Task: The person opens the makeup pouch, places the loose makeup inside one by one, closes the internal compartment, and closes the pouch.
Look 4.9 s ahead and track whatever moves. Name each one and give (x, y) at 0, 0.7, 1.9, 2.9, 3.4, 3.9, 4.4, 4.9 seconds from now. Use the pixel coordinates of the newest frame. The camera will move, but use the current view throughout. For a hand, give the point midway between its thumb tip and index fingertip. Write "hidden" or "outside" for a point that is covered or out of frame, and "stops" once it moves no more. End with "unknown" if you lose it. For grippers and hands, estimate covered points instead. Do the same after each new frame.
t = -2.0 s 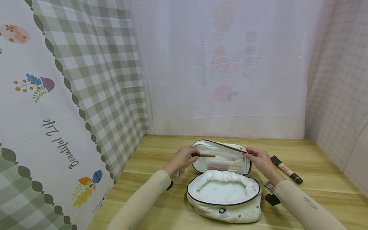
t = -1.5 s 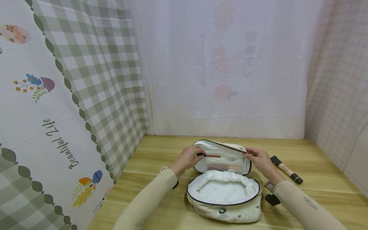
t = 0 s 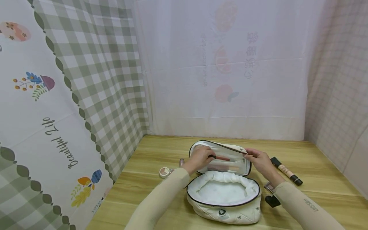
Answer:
left hand: (219, 159) (223, 162) (211, 157) (184, 149) (183, 159) (185, 169) (187, 170) (187, 171)

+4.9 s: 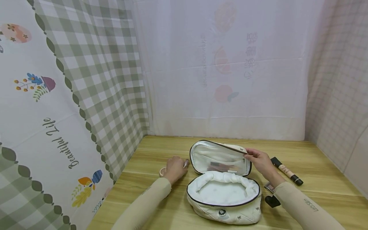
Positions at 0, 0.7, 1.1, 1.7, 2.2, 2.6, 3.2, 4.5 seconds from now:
pink lip gloss tube with silver cap: (186, 164) (186, 164) (181, 160) (180, 153) (183, 152) (189, 152) (197, 154) (212, 156)
left hand: (187, 171) (188, 168) (185, 163) (181, 155) (184, 154) (189, 154) (197, 155) (214, 156)

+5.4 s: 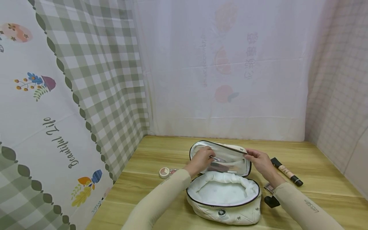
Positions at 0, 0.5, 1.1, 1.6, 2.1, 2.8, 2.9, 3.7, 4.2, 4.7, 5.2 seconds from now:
left hand: (219, 160) (218, 159) (213, 158) (203, 156) (196, 157) (182, 160) (181, 160) (168, 166) (167, 171) (169, 173) (168, 174)
right hand: (248, 154) (248, 152) (247, 150) (247, 149) (246, 149) (251, 155) (251, 156) (255, 176) (256, 187) stops

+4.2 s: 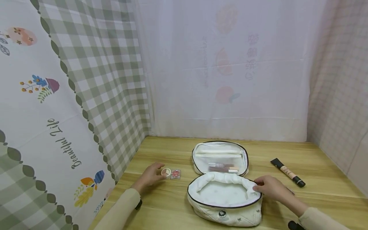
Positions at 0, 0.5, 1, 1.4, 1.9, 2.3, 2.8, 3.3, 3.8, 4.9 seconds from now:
round cream concealer compact: (166, 172) (166, 172) (166, 172) (166, 172) (166, 169) (170, 167) (178, 167) (187, 170) (202, 181) (206, 194)
left hand: (168, 172) (170, 173) (170, 175) (170, 177) (170, 173) (175, 171) (183, 171) (192, 175) (206, 186) (209, 199)

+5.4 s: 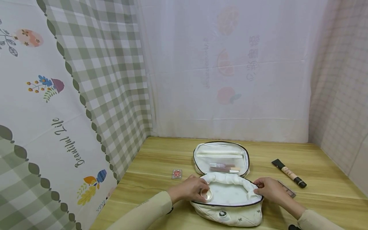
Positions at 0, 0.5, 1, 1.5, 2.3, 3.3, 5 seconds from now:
pink blush in clear square case: (177, 174) (177, 174) (177, 174) (177, 174) (177, 174) (177, 173) (196, 171)
left hand: (208, 201) (209, 191) (195, 178) (182, 171) (179, 175) (181, 175) (201, 173)

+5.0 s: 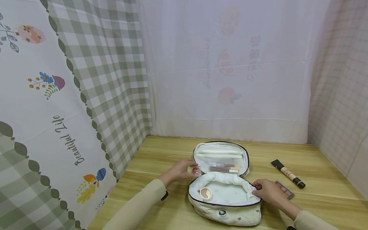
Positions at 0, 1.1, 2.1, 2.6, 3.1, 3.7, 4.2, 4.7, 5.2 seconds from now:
pink blush in clear square case: (196, 171) (214, 185) (219, 195) stops
left hand: (200, 173) (219, 187) (225, 198) (224, 199) (217, 188) (200, 181) (199, 191) stops
right hand: (257, 191) (257, 191) (256, 191) (256, 191) (256, 191) (257, 191) (257, 190) (262, 180) (289, 179)

